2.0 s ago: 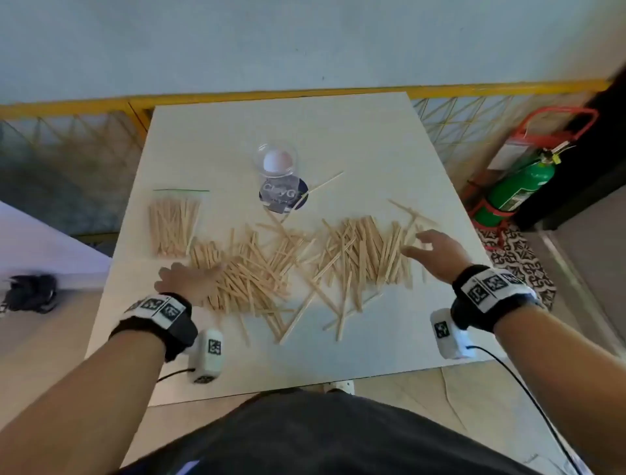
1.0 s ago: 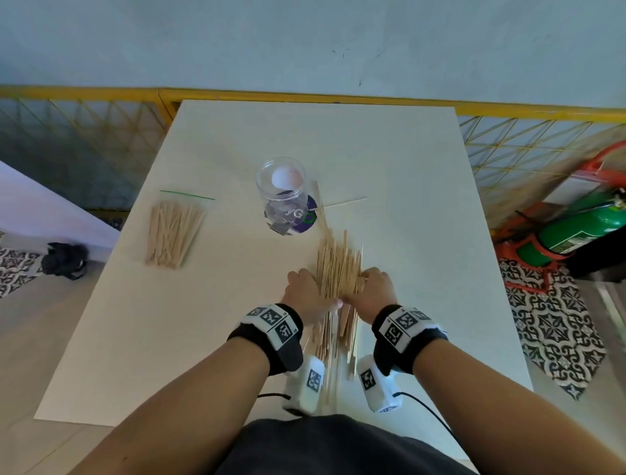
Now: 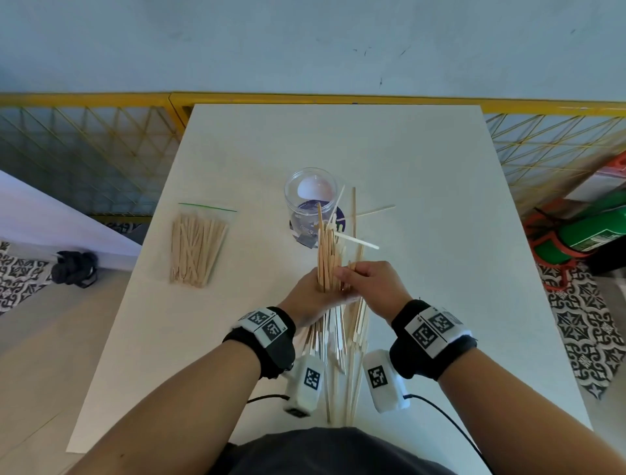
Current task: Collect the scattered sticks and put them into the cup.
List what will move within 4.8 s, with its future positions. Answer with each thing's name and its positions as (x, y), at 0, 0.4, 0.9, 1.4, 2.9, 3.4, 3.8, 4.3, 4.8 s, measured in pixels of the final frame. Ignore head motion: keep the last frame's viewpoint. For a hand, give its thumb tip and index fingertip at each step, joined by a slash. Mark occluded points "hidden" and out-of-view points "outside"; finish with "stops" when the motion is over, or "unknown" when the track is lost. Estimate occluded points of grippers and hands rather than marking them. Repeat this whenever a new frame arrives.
large bundle of wooden sticks: (330, 282) (319, 272) (301, 265) (289, 259) hidden hidden hidden hidden (310, 196)
left hand: (358, 293)/(362, 280) (334, 285)/(340, 280) (319, 280)/(314, 279) (305, 270)/(302, 272) unknown
right hand: (335, 268)/(337, 283) (318, 262)/(322, 264) (321, 246)/(320, 165) (338, 208)/(315, 191) unknown

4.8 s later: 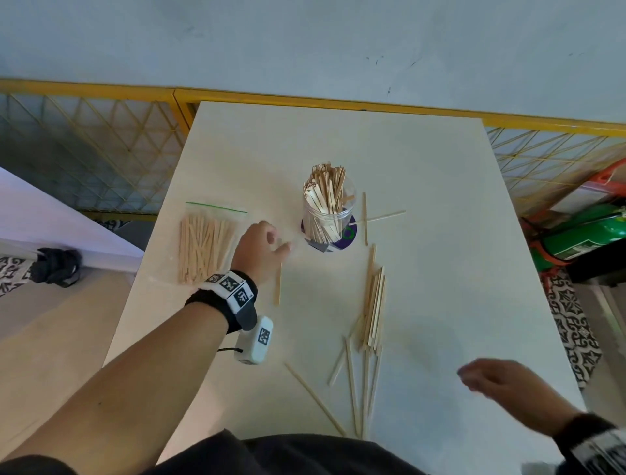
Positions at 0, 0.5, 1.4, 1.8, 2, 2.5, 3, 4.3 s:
small bunch of wooden sticks: (374, 309) (374, 309) (371, 309) (368, 302) (369, 297) (407, 265) (422, 346) (362, 365)
few wooden sticks: (279, 279) (284, 250) (314, 342) (320, 348) (324, 360) (342, 332) (341, 332) (285, 366)

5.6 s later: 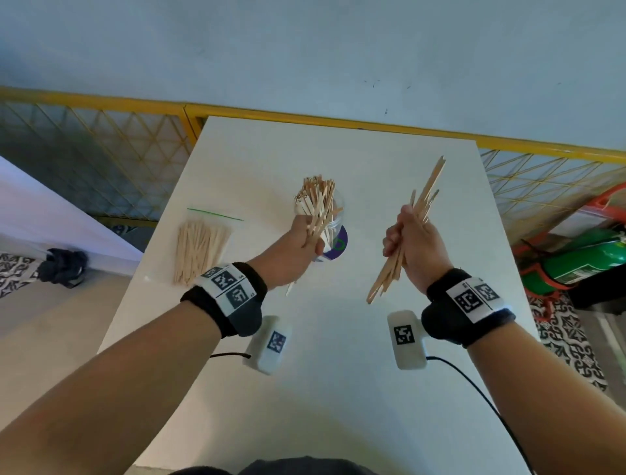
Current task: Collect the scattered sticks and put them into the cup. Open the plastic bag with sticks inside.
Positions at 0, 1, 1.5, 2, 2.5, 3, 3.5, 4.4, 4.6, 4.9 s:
small bunch of wooden sticks: (407, 230) (348, 174) (335, 185) (329, 198) (323, 199) hidden hidden hidden hidden hidden
few wooden sticks: (309, 240) (313, 177) (297, 177) (304, 203) hidden hidden hidden hidden hidden hidden
clear zip bag with green seal: (202, 248) (202, 248) (202, 248) (202, 248) (202, 248) (207, 242) (237, 229) (274, 271) (288, 284) (281, 297)
thick bunch of flat wooden stirrers: (203, 252) (203, 252) (203, 252) (203, 252) (203, 252) (208, 242) (237, 231) (275, 278) (288, 290) (281, 303)
left hand: (315, 234)/(321, 232) (316, 175)/(321, 173) (305, 178)/(307, 176) (303, 173)/(304, 160) (297, 174)/(299, 165) (226, 263)/(168, 229) (222, 251)/(205, 210) (237, 252)/(240, 243) (259, 280)/(264, 262) (250, 299)/(258, 279)
right hand: (406, 205)/(402, 227) (333, 173)/(340, 186) (320, 187)/(333, 193) (330, 174)/(336, 172) (335, 176)/(333, 153) (254, 192)/(250, 176) (239, 184)/(235, 182) (293, 253)/(288, 257) (320, 249)/(302, 256) (317, 271)/(299, 274)

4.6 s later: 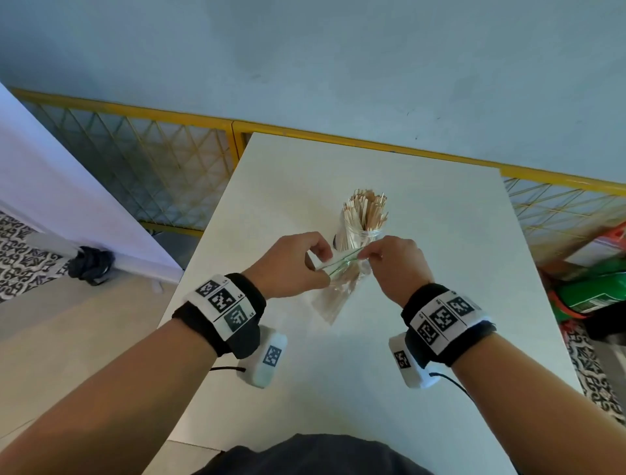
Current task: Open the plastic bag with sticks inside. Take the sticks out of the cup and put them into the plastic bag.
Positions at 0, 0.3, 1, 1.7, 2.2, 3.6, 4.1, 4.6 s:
clear zip bag with green seal: (337, 284) (336, 298) (334, 276) (336, 274) (336, 256) (335, 249) (330, 247) (309, 238)
thick bunch of flat wooden stirrers: (337, 290) (335, 303) (336, 274) (337, 283) (346, 267) (368, 228) (398, 178) (423, 134)
thin bunch of flat wooden stirrers: hidden hidden hidden hidden (316, 270) (313, 262) (310, 262) (295, 255)
left hand: (325, 274)/(329, 259) (317, 290)/(324, 272) (326, 265)/(329, 232) (335, 282)/(336, 274) (336, 263)/(345, 252) (335, 265)/(339, 255) (331, 262)/(333, 260) (309, 251)/(312, 250)
right hand: (376, 251)/(358, 257) (374, 271)/(358, 272) (346, 276)/(350, 260) (360, 277)/(346, 235) (338, 246)/(338, 242) (363, 190)/(363, 205) (405, 136)/(402, 155) (437, 98)/(429, 113)

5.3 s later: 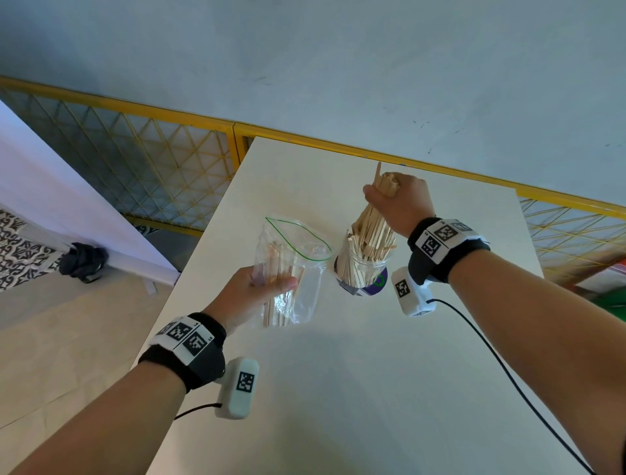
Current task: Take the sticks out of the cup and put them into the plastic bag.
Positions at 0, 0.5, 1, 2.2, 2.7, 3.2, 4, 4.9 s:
clear zip bag with green seal: (291, 274) (289, 273) (294, 272) (294, 272) (299, 277) (300, 273) (298, 275) (316, 274)
thick bunch of flat wooden stirrers: (377, 217) (374, 226) (371, 237) (368, 241) (366, 250) stops
thin bunch of flat wooden stirrers: (280, 285) (279, 284) (284, 282) (285, 284) (288, 288) (288, 285) (304, 268) (333, 240)
left hand: (292, 280)/(297, 274) (291, 278)/(295, 276) (298, 278)/(301, 274) (299, 279)/(301, 279) (303, 285)/(301, 287) (305, 281)/(304, 283) (310, 281)/(310, 289) (329, 267)/(333, 281)
right hand: (367, 189)/(381, 204) (375, 199)/(384, 213) (368, 219)/(378, 230) (363, 225)/(372, 212) (350, 226)/(367, 204) (340, 243)/(351, 203) (313, 246)/(311, 252) (322, 217)/(340, 250)

